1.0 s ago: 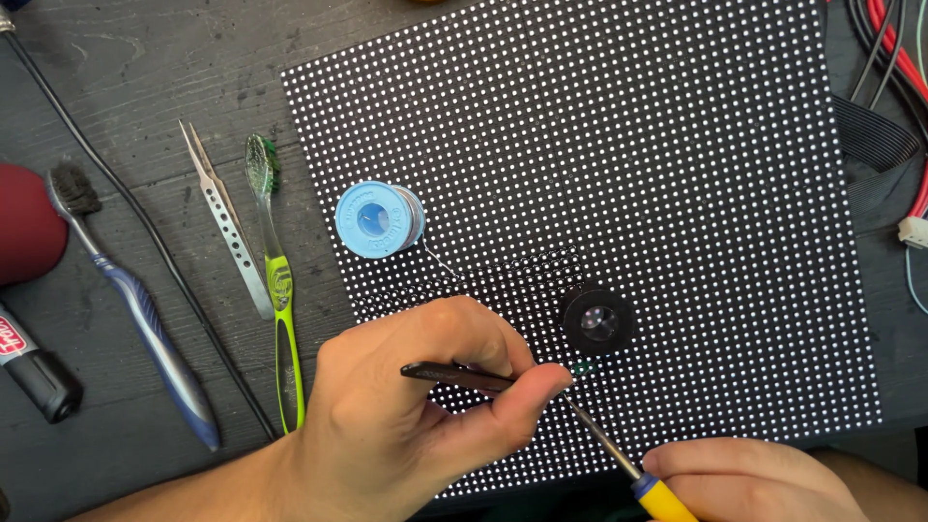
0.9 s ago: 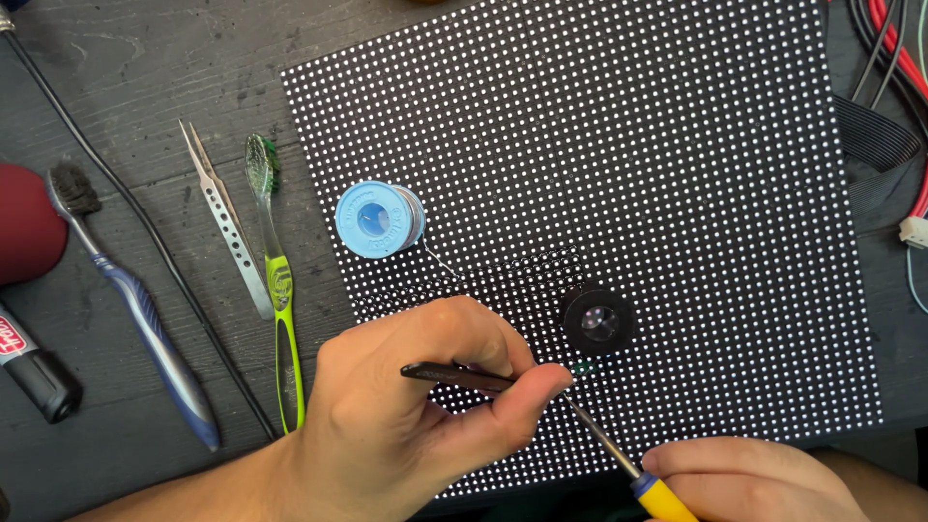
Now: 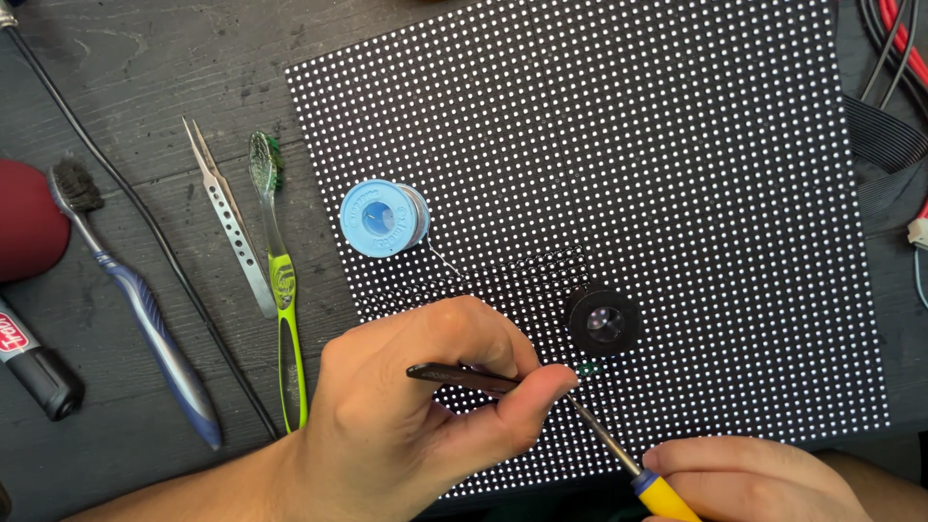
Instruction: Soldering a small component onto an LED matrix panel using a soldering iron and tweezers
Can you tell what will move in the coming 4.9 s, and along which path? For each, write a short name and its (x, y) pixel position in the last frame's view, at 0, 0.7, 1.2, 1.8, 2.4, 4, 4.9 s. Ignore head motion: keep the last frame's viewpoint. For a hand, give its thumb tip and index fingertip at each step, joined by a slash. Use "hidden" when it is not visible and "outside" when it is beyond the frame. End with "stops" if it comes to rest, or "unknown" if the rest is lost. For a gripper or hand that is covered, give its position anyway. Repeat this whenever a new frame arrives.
black tweezers: (480, 380) (482, 381) (481, 378) (482, 379) (483, 379) (482, 385) (485, 399)
yellow-handled soldering iron: (641, 477) (641, 479) (639, 479) (639, 482) (639, 480) (673, 488) (668, 483)
left hand: (566, 383)/(524, 378) (567, 388)/(525, 377) (566, 381)/(525, 377) (562, 380)/(528, 375) (569, 380)/(528, 375) (563, 389)/(521, 384) (561, 392)/(519, 400)
right hand: outside/(669, 478) (686, 508)/(643, 492) (675, 486)/(622, 508) (696, 494)/(642, 472) (699, 502)/(648, 469) (730, 521)/(679, 469) outside/(690, 465)

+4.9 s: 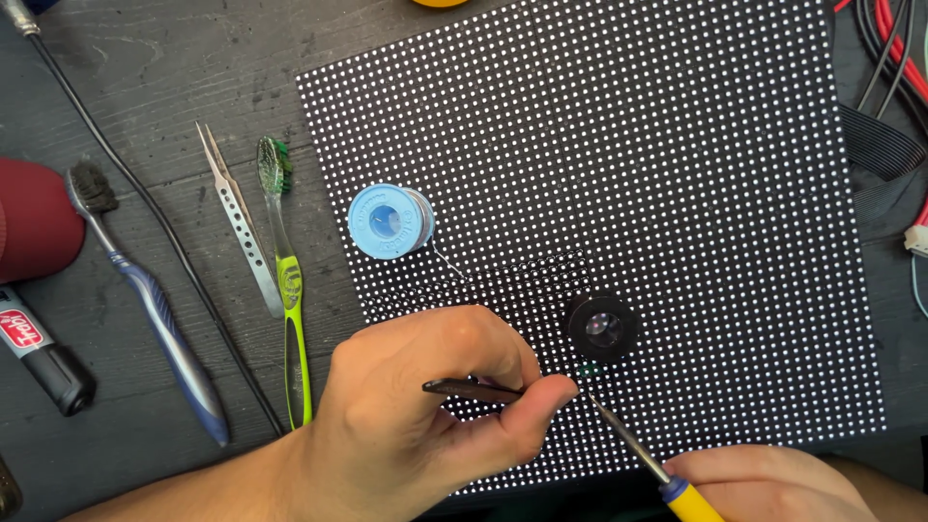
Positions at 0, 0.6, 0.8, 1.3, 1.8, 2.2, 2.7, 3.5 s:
black tweezers: (490, 393) (481, 387) (480, 389) (482, 393) (473, 382) stops
left hand: (565, 387)/(524, 395) (557, 386)/(523, 384) (557, 376)/(517, 387) stops
right hand: outside/(692, 467) outside/(691, 480) (722, 508)/(679, 464) (714, 505)/(671, 470) (704, 509)/(662, 489) (701, 503)/(651, 486) (705, 505)/(653, 481) (696, 496)/(642, 505)

